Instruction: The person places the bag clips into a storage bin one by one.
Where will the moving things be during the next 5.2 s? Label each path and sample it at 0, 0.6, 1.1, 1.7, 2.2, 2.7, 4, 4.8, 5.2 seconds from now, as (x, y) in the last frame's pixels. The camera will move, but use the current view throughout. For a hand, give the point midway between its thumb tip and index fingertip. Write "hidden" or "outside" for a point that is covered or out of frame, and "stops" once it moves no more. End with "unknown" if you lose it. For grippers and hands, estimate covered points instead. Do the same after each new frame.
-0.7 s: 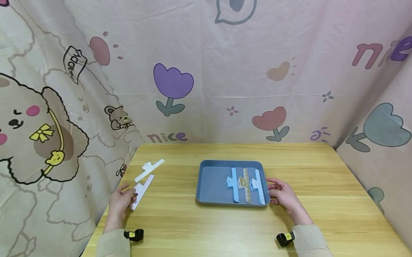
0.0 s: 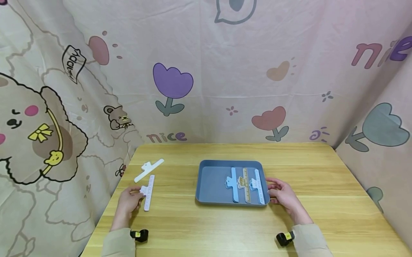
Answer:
pale pink patterned bag clip: (148, 192) (151, 192) (159, 185) (182, 180) (197, 180) (214, 179) (223, 184) stops
left hand: (135, 194) (138, 192) (145, 185) (169, 181) (186, 179) (203, 178) (214, 183) (191, 172) (171, 170)

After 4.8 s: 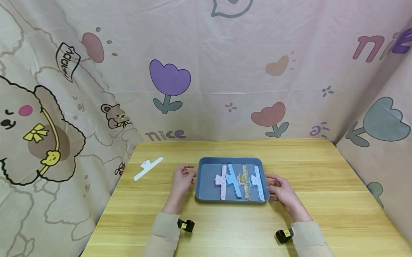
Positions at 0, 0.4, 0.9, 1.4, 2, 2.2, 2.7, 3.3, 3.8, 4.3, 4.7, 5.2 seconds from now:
white bag clip: (148, 168) (148, 168) (148, 168) (148, 168) (149, 167) (151, 167) (156, 171) (162, 171) (163, 172) (167, 170) (175, 169) (185, 169)
left hand: (190, 170) (170, 168) (152, 171) (135, 169) (132, 168) (134, 169) (142, 173) (150, 173) (151, 173) (155, 170) (164, 168) (174, 167)

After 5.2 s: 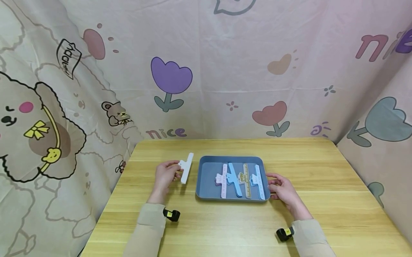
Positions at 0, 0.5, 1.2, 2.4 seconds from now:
white bag clip: (186, 168) (196, 169) (205, 172) (210, 179)
left hand: (175, 165) (185, 166) (194, 170) (201, 177)

